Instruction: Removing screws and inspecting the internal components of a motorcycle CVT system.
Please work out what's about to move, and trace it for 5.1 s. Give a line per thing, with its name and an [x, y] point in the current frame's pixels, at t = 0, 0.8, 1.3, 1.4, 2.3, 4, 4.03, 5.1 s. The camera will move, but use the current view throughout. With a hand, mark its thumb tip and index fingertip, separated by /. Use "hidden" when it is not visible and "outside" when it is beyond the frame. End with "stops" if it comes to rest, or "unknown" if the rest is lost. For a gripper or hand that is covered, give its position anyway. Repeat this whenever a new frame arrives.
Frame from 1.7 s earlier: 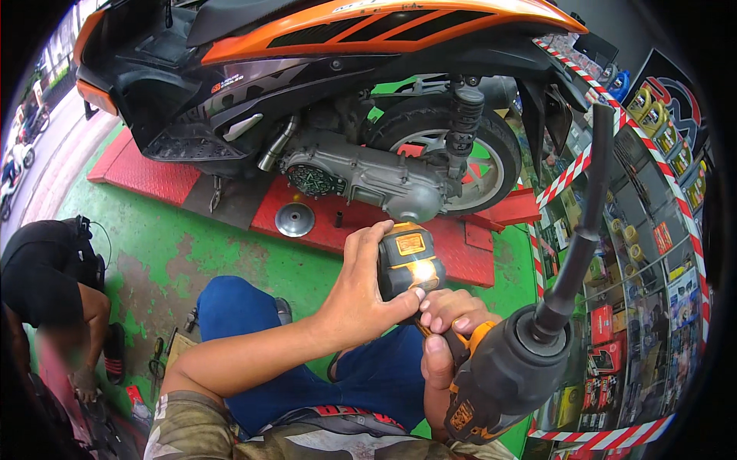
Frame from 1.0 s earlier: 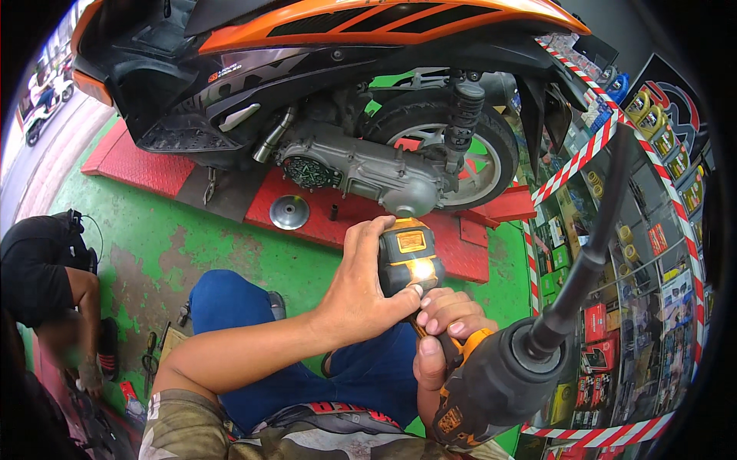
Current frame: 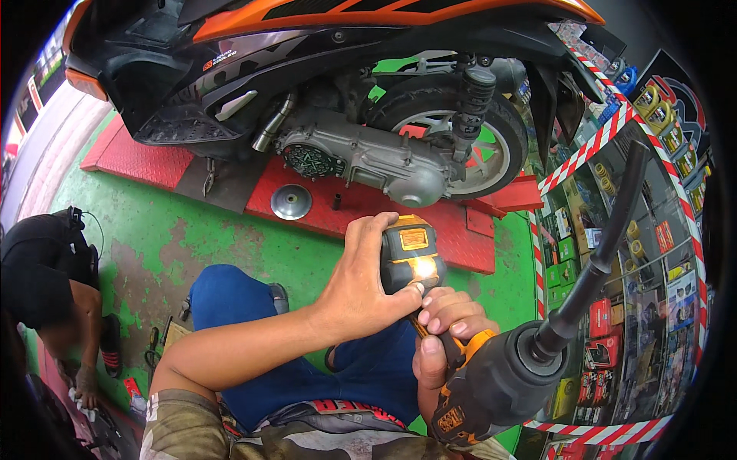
black and orange cordless impact wrench: [500, 374] [360, 268] [335, 245] [335, 244] [336, 237] [333, 264] stops
orange and black battery pack: [404, 227] [389, 260] [383, 272] [382, 270] [380, 263] [393, 282] stops
left hand: [410, 288]/[390, 215] [346, 153]/[379, 176] [346, 176]/[358, 192] [346, 175]/[357, 191] [357, 173]/[357, 182] [344, 219]/[342, 222] [346, 219]/[343, 223] [352, 216]/[348, 223]
right hand: [427, 334]/[462, 328] [348, 279]/[351, 258] [330, 272]/[352, 236] [329, 272]/[352, 235] [329, 263]/[349, 233] [350, 278]/[353, 258] stops

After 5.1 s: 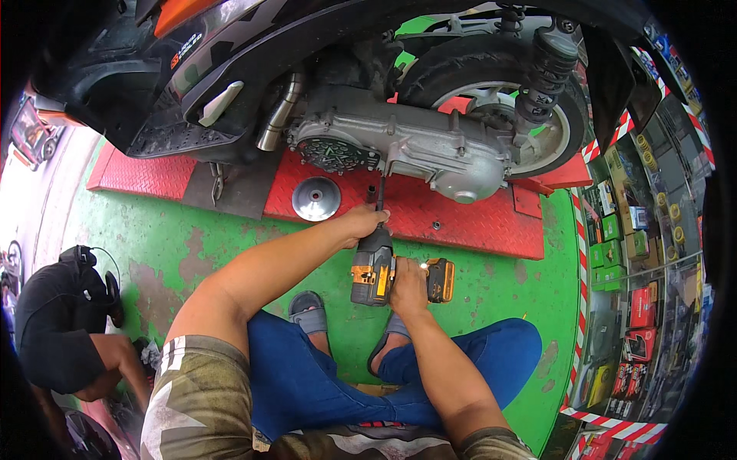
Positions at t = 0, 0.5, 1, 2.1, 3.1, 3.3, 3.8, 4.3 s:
black and orange cordless impact wrench: [374, 267] [373, 267] [371, 266] [623, 423] [594, 420] [592, 421] [614, 446] outside
orange and black battery pack: [444, 281] [447, 281] [447, 281] [345, 348] [382, 310] [379, 308] [370, 353] outside
left hand: [390, 212]/[387, 219] [388, 214]/[385, 218] [385, 213]/[384, 219] [391, 404]/[328, 287] [424, 364]/[376, 258] [421, 362]/[374, 256] [417, 409]/[367, 291] outside/[408, 420]
right hand: [397, 278]/[397, 263] [396, 277]/[396, 266] [394, 279]/[395, 258] outside/[572, 425] [490, 446]/[539, 420] [488, 451]/[542, 418] outside/[594, 413] outside/[614, 439]

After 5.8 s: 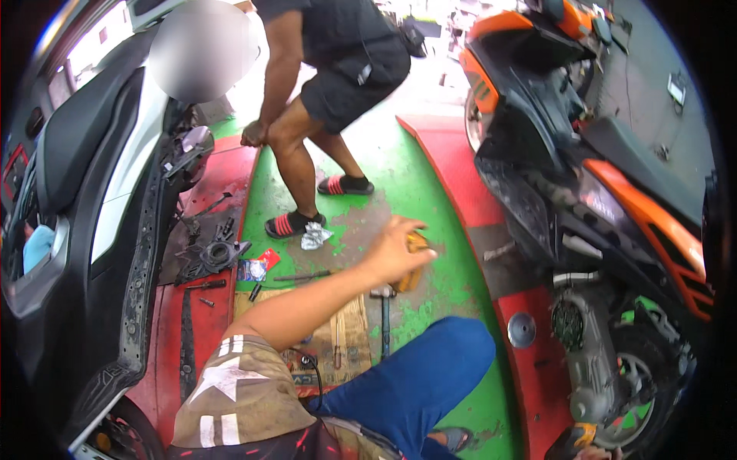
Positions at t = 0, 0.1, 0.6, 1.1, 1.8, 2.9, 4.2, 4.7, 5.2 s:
black and orange cordless impact wrench: [572, 444] [572, 441] outside outside [544, 459] [503, 419] [507, 411] [506, 412] [513, 410]
orange and black battery pack: [411, 261] [378, 272] [327, 321] [325, 323] [297, 248] hidden hidden hidden hidden
left hand: [429, 257]/[420, 229] [396, 265]/[386, 245] [346, 307]/[331, 299] [340, 309]/[323, 298] [284, 227]/[298, 231] [558, 346]/[549, 377] [556, 359]/[547, 374] [554, 364]/[544, 376] [563, 374]/[548, 381]
right hand: [576, 408]/[597, 383] [566, 417]/[588, 397] [557, 442]/[567, 440] [547, 438]/[559, 434] [552, 424]/[557, 419] [507, 426]/[529, 409] stops

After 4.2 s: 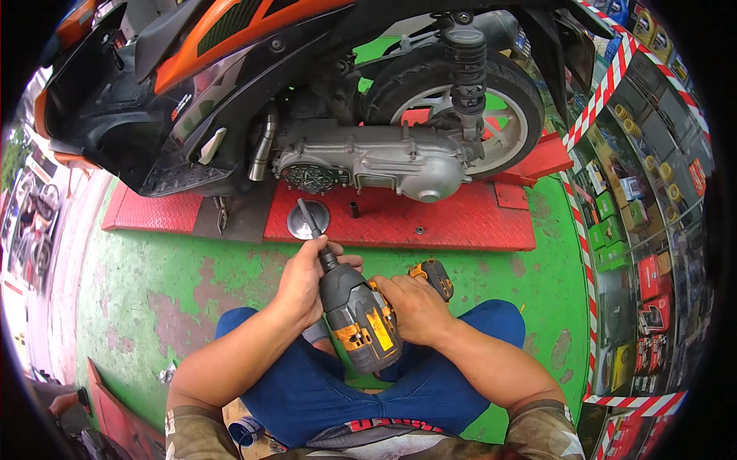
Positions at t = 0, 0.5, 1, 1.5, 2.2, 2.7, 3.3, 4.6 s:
black and orange cordless impact wrench: [359, 315] [361, 315] [362, 308] [379, 292] [381, 287] [381, 291] [383, 284] [386, 286]
left hand: [322, 236]/[339, 248] [327, 239]/[341, 251] [343, 235]/[349, 250] [382, 324]/[379, 285] outside outside outside outside
right hand: [391, 309]/[376, 281] [389, 311]/[377, 284] [392, 306]/[380, 277] [393, 293]/[391, 261] [397, 297]/[396, 266] [394, 303]/[394, 267] [393, 305]/[397, 261] [391, 312]/[396, 262]

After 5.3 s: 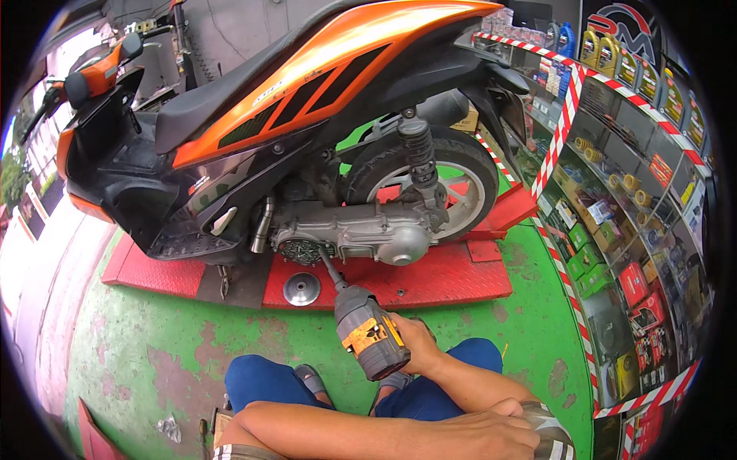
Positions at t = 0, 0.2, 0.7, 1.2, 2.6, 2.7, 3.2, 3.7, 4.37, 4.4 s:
black and orange cordless impact wrench: [370, 331] [372, 330] [382, 323] [389, 312] [400, 304] stops
left hand: outside outside [350, 331]/[352, 341] [277, 271]/[267, 269] [268, 291]/[268, 299] [267, 291]/[268, 298] [267, 289]/[269, 295] stops
right hand: [374, 352]/[378, 318] [376, 354]/[377, 317] [375, 350]/[377, 319] [380, 345]/[379, 332] [394, 334]/[384, 322] stops

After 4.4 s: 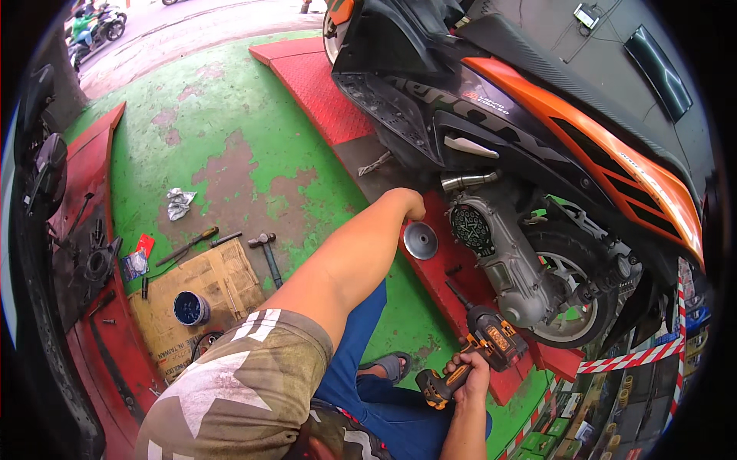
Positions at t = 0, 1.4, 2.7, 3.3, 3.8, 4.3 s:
black and orange cordless impact wrench: [487, 342] [485, 341] [480, 339] [480, 341] [445, 319] [437, 325]
left hand: [421, 219]/[412, 221] [418, 219]/[406, 221] [416, 218]/[407, 220] [408, 216]/[397, 219] [411, 225]/[396, 230] [470, 259]/[426, 264]
right hand: [466, 357]/[462, 342] [463, 357]/[461, 342] [462, 357]/[459, 342] [454, 354]/[454, 344] [433, 341]/[448, 330] [439, 343]/[458, 326]

